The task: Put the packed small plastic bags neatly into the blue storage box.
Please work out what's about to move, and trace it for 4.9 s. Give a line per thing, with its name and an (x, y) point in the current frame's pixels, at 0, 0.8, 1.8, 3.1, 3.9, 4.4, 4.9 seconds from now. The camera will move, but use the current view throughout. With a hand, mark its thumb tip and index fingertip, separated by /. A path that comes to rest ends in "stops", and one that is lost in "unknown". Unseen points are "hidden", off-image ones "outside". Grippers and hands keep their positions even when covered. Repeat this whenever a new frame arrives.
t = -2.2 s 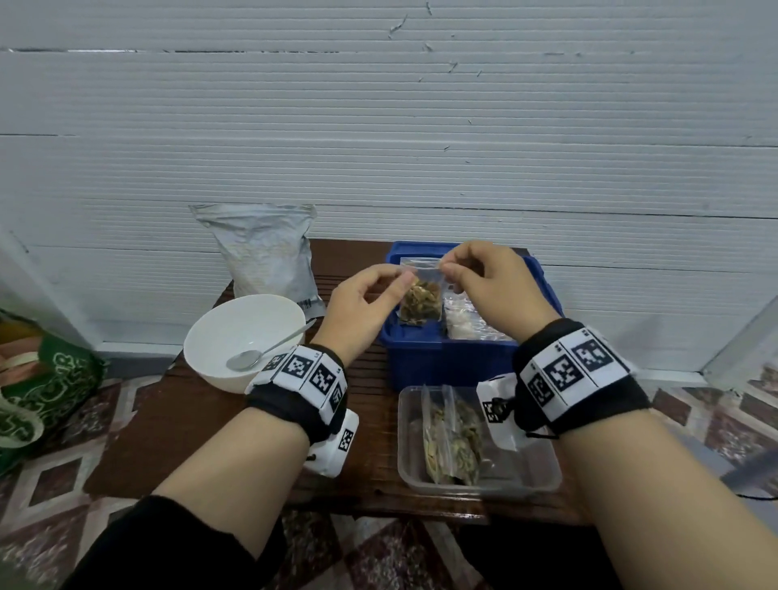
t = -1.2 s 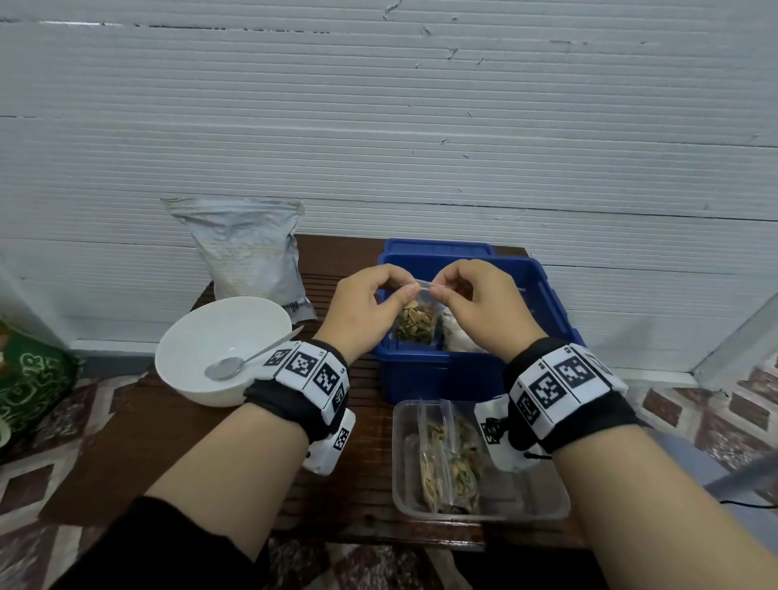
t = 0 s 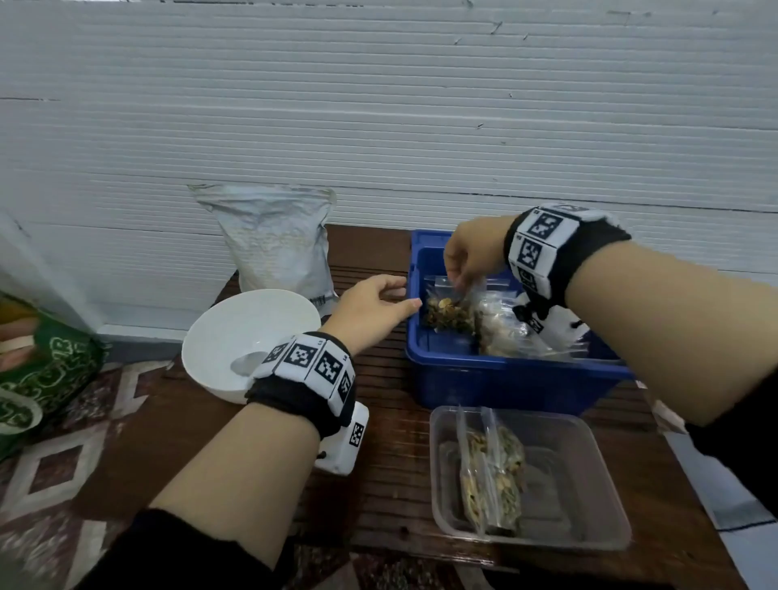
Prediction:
small zip bag of nuts: (450, 309) (441, 311) (449, 332) (449, 332) (449, 332) (449, 332) hidden
small zip bag of nuts: hidden hidden (474, 492) (462, 318) (459, 323) (468, 295) (444, 316)
left hand: (420, 302)/(407, 282) (418, 303)/(407, 286) (415, 311)/(404, 295) (450, 290)/(454, 291) (452, 289)/(453, 288) (407, 270)/(410, 264) (410, 288)/(399, 283)
right hand: (456, 290)/(456, 286) (447, 280)/(449, 270) (466, 470)/(456, 467) (488, 288)/(492, 290) (473, 293)/(474, 297) (464, 267)/(468, 273) (449, 300)/(446, 299)

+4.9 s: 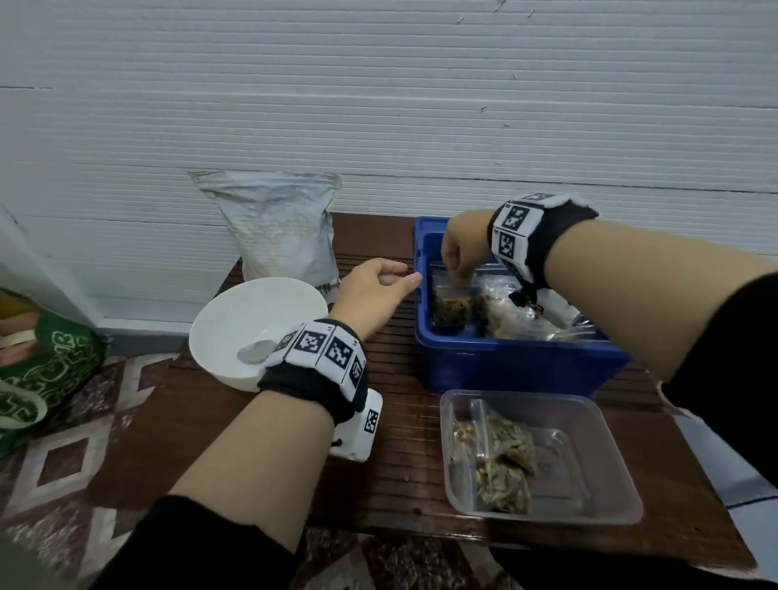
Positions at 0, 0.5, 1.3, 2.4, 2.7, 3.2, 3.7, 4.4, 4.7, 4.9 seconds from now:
small zip bag of nuts: (451, 302) (453, 309) (462, 318) (462, 318) (462, 318) (462, 318) (462, 318) (462, 318) hidden hidden
small zip bag of nuts: (507, 439) (507, 439) (507, 449) (474, 363) (463, 350) (461, 349) (467, 351) (497, 281) (465, 306) (462, 315)
left hand: (418, 274)/(406, 269) (425, 279)/(413, 274) (426, 309)/(411, 295) (484, 353)/(474, 332) (470, 332)/(462, 318) (463, 326)/(456, 321) (463, 326)/(461, 321) (418, 280)/(422, 275) (423, 289)/(410, 272) (427, 295)/(414, 278)
right hand: (456, 286)/(453, 284) (456, 278)/(457, 270) (488, 422)/(454, 426) (491, 335)/(479, 339) (503, 330)/(497, 315) (484, 329)/(493, 334) (478, 331)/(483, 333) (508, 249)/(509, 253) (473, 284)/(470, 278) (460, 302)/(458, 299)

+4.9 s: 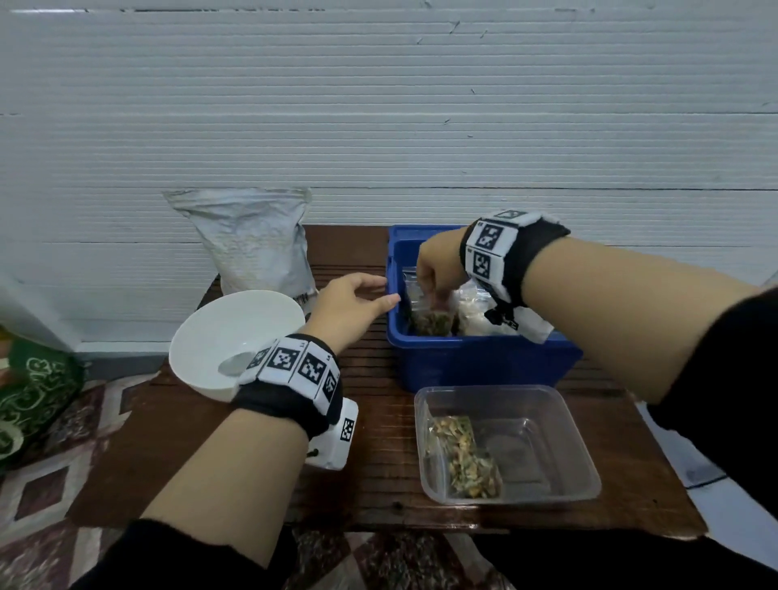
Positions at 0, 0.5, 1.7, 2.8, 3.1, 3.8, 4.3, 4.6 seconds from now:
small zip bag of nuts: (472, 476) (472, 476) (475, 475) (433, 349) (443, 349) (442, 349) (444, 352) (463, 304)
left hand: (398, 297)/(386, 282) (396, 295)/(386, 280) (398, 316)/(387, 307) (428, 319)/(431, 318) (425, 315)/(428, 314) (430, 315)/(434, 321) (436, 319)/(441, 322) (387, 286)/(401, 290)
right hand: (430, 303)/(429, 300) (422, 304)/(429, 295) (451, 469)/(436, 476) (455, 333)/(454, 305) (465, 320)/(483, 294) (452, 324)/(471, 297) (447, 327)/(466, 297) (477, 273)/(471, 248)

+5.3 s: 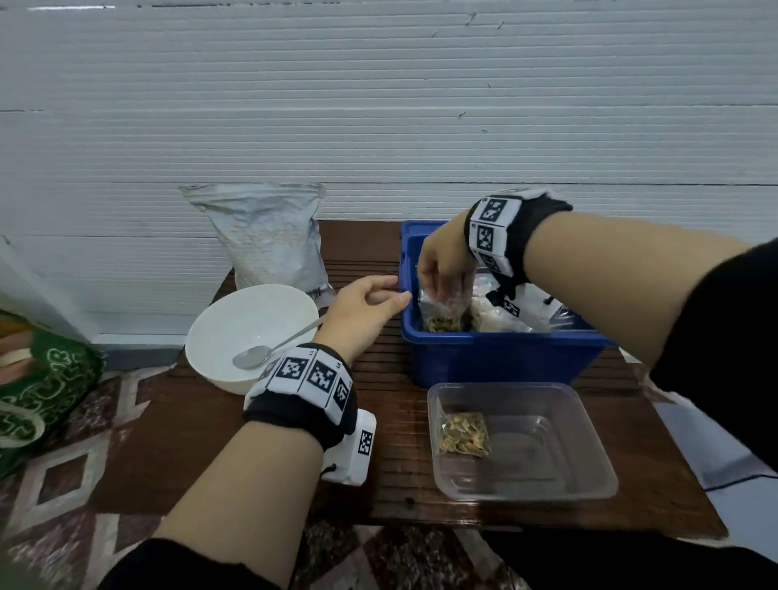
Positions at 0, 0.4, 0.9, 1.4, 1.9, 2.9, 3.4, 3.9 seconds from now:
small zip bag of nuts: (463, 434) (463, 434) (463, 434) (464, 441) (474, 444) (447, 348) (457, 344) (459, 347)
left hand: (408, 293)/(399, 279) (410, 295)/(395, 280) (412, 307)/(395, 293) (415, 317)/(395, 298) (414, 317)/(394, 298) (443, 323)/(443, 322) (433, 322)/(430, 323) (443, 320)/(441, 319)
right hand: (444, 300)/(436, 304) (430, 305)/(432, 307) (437, 340)/(437, 335) (461, 451)/(450, 439) (463, 441)/(455, 440) (460, 322)/(472, 313) (468, 320)/(481, 323) (465, 326)/(476, 329)

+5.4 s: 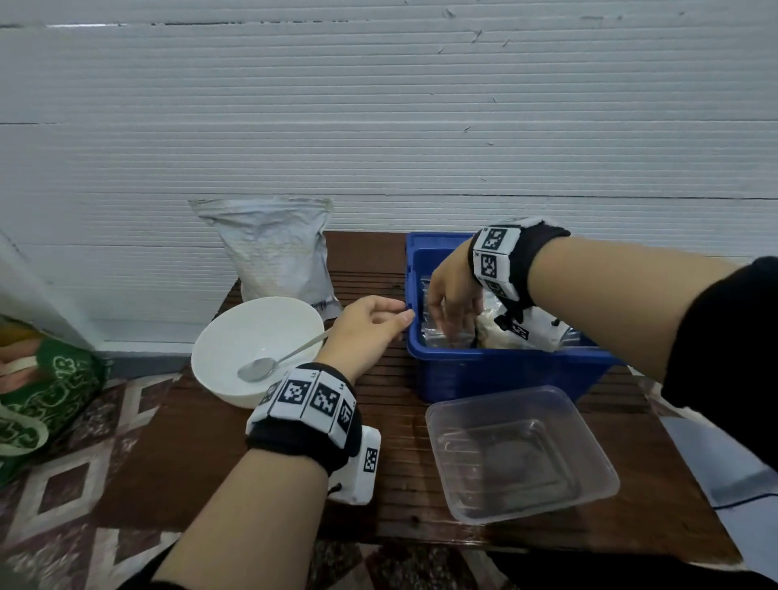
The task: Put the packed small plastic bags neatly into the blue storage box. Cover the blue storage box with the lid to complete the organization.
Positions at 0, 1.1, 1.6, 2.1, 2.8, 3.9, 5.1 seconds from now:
blue lid with handle: (440, 240) (440, 240) (440, 240) (440, 240) (440, 240) (485, 207) (561, 257)
left hand: (413, 312)/(407, 308) (411, 319)/(406, 305) (413, 318)/(406, 304) (414, 304)/(407, 296) (413, 215)/(405, 225) (412, 263)/(402, 248) (434, 290)/(422, 257)
right hand: (447, 331)/(444, 336) (536, 284)/(539, 283) (624, 341)/(608, 325) (599, 308)/(600, 304) (534, 235)/(541, 237) (525, 261)/(524, 255) (613, 289)/(602, 272)

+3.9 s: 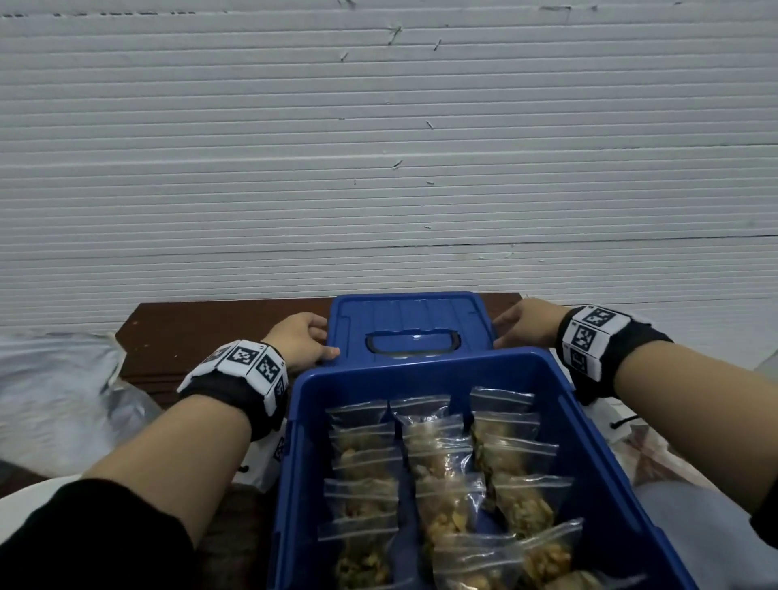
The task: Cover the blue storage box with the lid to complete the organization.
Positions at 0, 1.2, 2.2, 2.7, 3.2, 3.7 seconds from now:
blue storage box: (462, 487) (462, 487) (448, 474) (453, 487) (459, 501) (459, 501)
blue lid with handle: (411, 333) (476, 467) (447, 404) (449, 409) (450, 417) (450, 417)
left hand: (335, 359)/(324, 332) (320, 512)/(307, 425) (315, 434)/(286, 391) (292, 450)/(297, 454) outside outside
right hand: (491, 350)/(489, 334) (640, 473)/(611, 419) (590, 418)/(568, 380) (612, 424)/(626, 413) outside outside

